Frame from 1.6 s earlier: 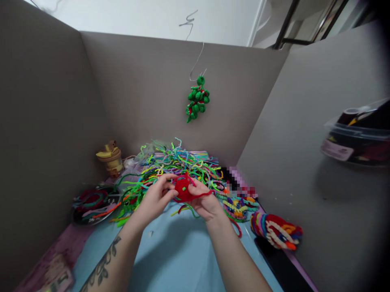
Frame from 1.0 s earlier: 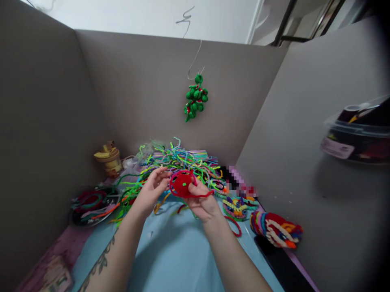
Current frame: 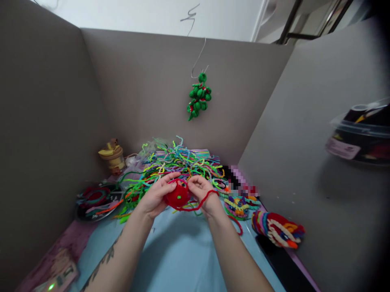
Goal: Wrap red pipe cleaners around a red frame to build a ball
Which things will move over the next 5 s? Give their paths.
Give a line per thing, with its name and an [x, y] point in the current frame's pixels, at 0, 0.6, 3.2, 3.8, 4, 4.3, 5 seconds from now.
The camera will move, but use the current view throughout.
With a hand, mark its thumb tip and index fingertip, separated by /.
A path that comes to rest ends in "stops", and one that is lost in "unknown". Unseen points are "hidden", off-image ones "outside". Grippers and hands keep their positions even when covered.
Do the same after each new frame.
red woven pipe cleaner ball with loose end: [179, 195] [188, 187] [174, 171] [185, 173] [185, 176] [182, 177] [183, 179]
left hand: [178, 184]/[180, 174] [179, 180]/[176, 177] [171, 178]/[161, 177] [181, 181]/[174, 179] [182, 182]/[175, 172] [185, 186]/[186, 181] [190, 190]/[180, 187]
right hand: [188, 182]/[189, 184] [197, 178]/[199, 178] [192, 196]/[189, 195] [192, 178]/[193, 179] [193, 180]/[193, 181] [192, 181]/[192, 180] [191, 178]/[193, 183]

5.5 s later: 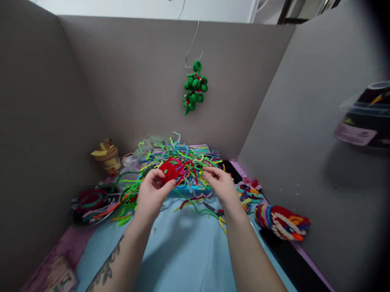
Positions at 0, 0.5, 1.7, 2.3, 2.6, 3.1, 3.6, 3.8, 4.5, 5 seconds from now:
red woven pipe cleaner ball with loose end: [172, 170] [178, 175] [180, 176] [178, 174] [172, 171] [166, 168] [176, 173] [179, 174] [182, 175] [185, 178]
left hand: [176, 181]/[164, 178] [182, 189]/[170, 185] [183, 187]/[171, 184] [181, 185]/[169, 182] [174, 180]/[162, 179] [172, 180]/[163, 180] [181, 186]/[173, 185] [181, 187]/[175, 185] [184, 190]/[176, 190] [184, 192]/[177, 190]
right hand: [203, 173]/[202, 170] [203, 173]/[205, 175] [182, 191]/[180, 177] [193, 184]/[184, 176] [187, 190]/[181, 190] [194, 192]/[192, 197] [199, 180]/[194, 175] [191, 186]/[189, 180] [193, 184]/[192, 178] [190, 186]/[193, 191]

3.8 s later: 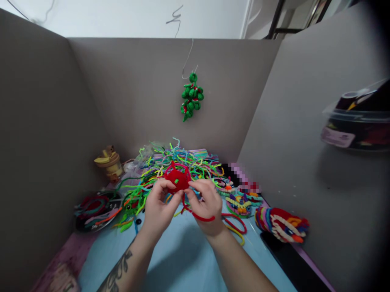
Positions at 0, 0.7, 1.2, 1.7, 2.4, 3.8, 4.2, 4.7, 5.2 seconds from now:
red woven pipe cleaner ball with loose end: [178, 178] [181, 180] [184, 183] [173, 177] [180, 181] [182, 184] [186, 191] [185, 191] [189, 201]
left hand: [181, 191]/[174, 190] [183, 194]/[176, 194] [183, 196]/[177, 194] [174, 184]/[165, 182] [176, 184]/[172, 181] [175, 186]/[173, 193] [179, 190]/[180, 198] [180, 188]/[179, 197] [184, 192]/[182, 202]
right hand: [190, 190]/[188, 184] [191, 188]/[191, 182] [189, 190]/[192, 195] [181, 198]/[179, 200] [190, 185]/[187, 182] [208, 175]/[208, 171] [187, 198]/[185, 197] [191, 188]/[188, 184] [190, 185]/[190, 194]

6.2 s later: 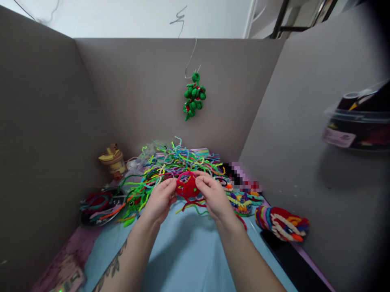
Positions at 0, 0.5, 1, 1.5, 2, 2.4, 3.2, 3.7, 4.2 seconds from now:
red woven pipe cleaner ball with loose end: [187, 187] [190, 194] [189, 201] [188, 200] [179, 178] [171, 168] [182, 172] [183, 181] [185, 179]
left hand: [180, 180]/[181, 185] [184, 185]/[182, 194] [186, 188]/[184, 197] [185, 188]/[184, 195] [172, 176]/[173, 174] [172, 175]/[167, 173] [181, 181]/[178, 179] [167, 173]/[171, 170] [175, 178]/[173, 177]
right hand: [196, 178]/[194, 184] [196, 180]/[193, 175] [190, 185]/[193, 193] [190, 184]/[191, 191] [199, 177]/[198, 177] [190, 187]/[186, 185] [187, 184]/[189, 181] [196, 185]/[194, 187] [196, 180]/[198, 182]

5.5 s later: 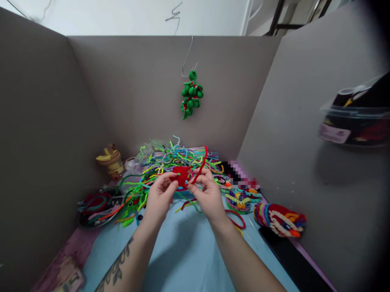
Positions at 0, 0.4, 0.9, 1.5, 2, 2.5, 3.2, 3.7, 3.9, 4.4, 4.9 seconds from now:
left hand: [179, 181]/[177, 176] [182, 184]/[181, 180] [183, 185]/[181, 177] [185, 188]/[179, 170] [187, 189]/[187, 174] [183, 188]/[184, 182] [180, 191]/[180, 184] [181, 191]/[180, 184] [181, 191]/[181, 184] [182, 188]/[180, 182] [178, 182]/[175, 178]
right hand: [187, 183]/[190, 185] [192, 180]/[193, 181] [193, 177]/[193, 184] [195, 176]/[195, 184] [193, 177]/[191, 184] [196, 176]/[195, 179] [205, 174]/[204, 173] [193, 180]/[195, 180] [195, 179]/[197, 179] [186, 188]/[183, 183] [182, 187]/[184, 175]

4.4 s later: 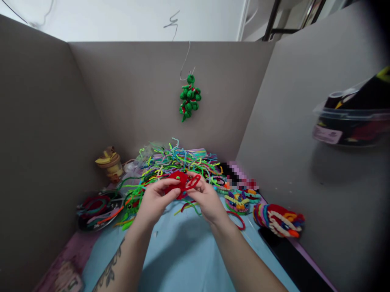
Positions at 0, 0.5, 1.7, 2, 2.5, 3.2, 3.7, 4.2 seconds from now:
red woven pipe cleaner ball with loose end: [180, 182] [175, 177] [185, 185] [185, 184] [182, 182] [186, 184] [181, 179] [174, 176]
left hand: [181, 190]/[179, 183] [177, 184]/[175, 180] [185, 191]/[181, 187] [185, 191]/[182, 187] [183, 189]/[180, 185] [186, 190]/[182, 185] [180, 185]/[175, 180] [175, 182]/[171, 178]
right hand: [185, 189]/[183, 184] [182, 188]/[183, 176] [199, 179]/[199, 179] [206, 178]/[205, 179] [207, 176]/[205, 178] [193, 185]/[189, 187] [184, 194]/[182, 182] [178, 196]/[177, 195]

